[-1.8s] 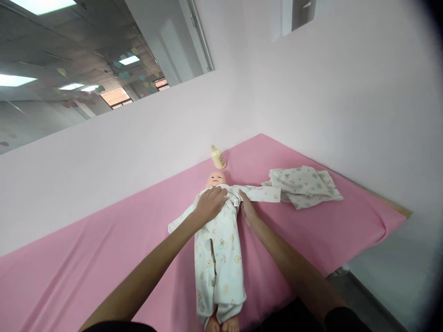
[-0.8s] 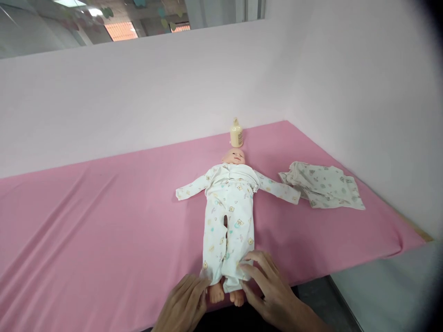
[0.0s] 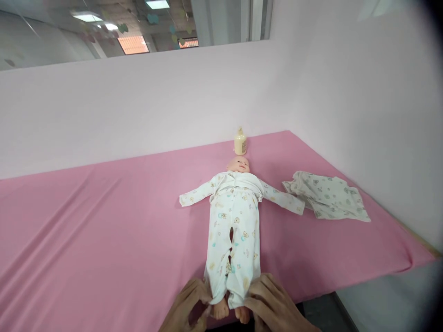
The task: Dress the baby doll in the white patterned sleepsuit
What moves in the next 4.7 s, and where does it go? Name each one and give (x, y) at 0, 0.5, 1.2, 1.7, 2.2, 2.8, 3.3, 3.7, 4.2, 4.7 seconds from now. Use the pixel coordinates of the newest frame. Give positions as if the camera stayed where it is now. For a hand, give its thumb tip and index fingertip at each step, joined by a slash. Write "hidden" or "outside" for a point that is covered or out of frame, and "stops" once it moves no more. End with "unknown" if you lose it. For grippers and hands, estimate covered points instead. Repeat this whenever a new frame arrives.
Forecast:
left hand: (207, 306)/(208, 310) (221, 184)/(220, 180) (210, 216)/(211, 211) (198, 218)/(203, 220) (204, 228)/(210, 228) (211, 222)/(212, 217) (209, 226)/(210, 217) (222, 224)/(213, 215) (213, 225)/(216, 217) (207, 229)/(213, 226)
right hand: (260, 306)/(245, 304) (251, 181)/(252, 178) (260, 220)/(259, 208) (266, 228)/(269, 236) (262, 233)/(264, 240) (260, 223)/(265, 234) (268, 222)/(269, 226) (260, 217)/(259, 217) (257, 216)/(261, 216) (260, 236)/(259, 242)

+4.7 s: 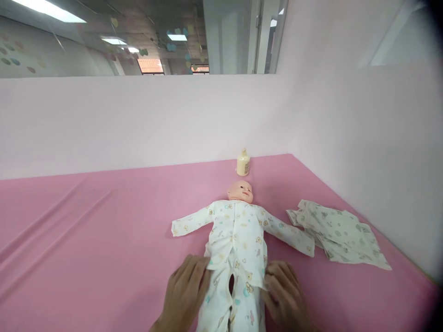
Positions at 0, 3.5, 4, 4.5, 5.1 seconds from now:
white patterned sleepsuit: (235, 255) (237, 256) (236, 261) (235, 266) (235, 257)
right hand: (267, 281)/(266, 291) (256, 227)/(254, 224) unknown

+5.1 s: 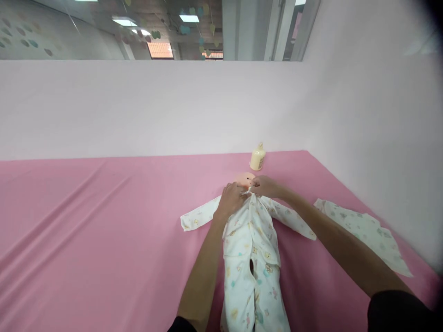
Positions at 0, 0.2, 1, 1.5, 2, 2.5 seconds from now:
left hand: (248, 194)/(247, 198) (249, 193)/(248, 199) (239, 193)/(233, 197) (241, 193)/(235, 197) (247, 204)/(241, 204) (247, 204)/(238, 206)
right hand: (254, 191)/(255, 194) (253, 191)/(255, 195) (247, 201)/(252, 205) (255, 207)/(253, 211) (258, 206)/(258, 210) (253, 200)/(255, 207)

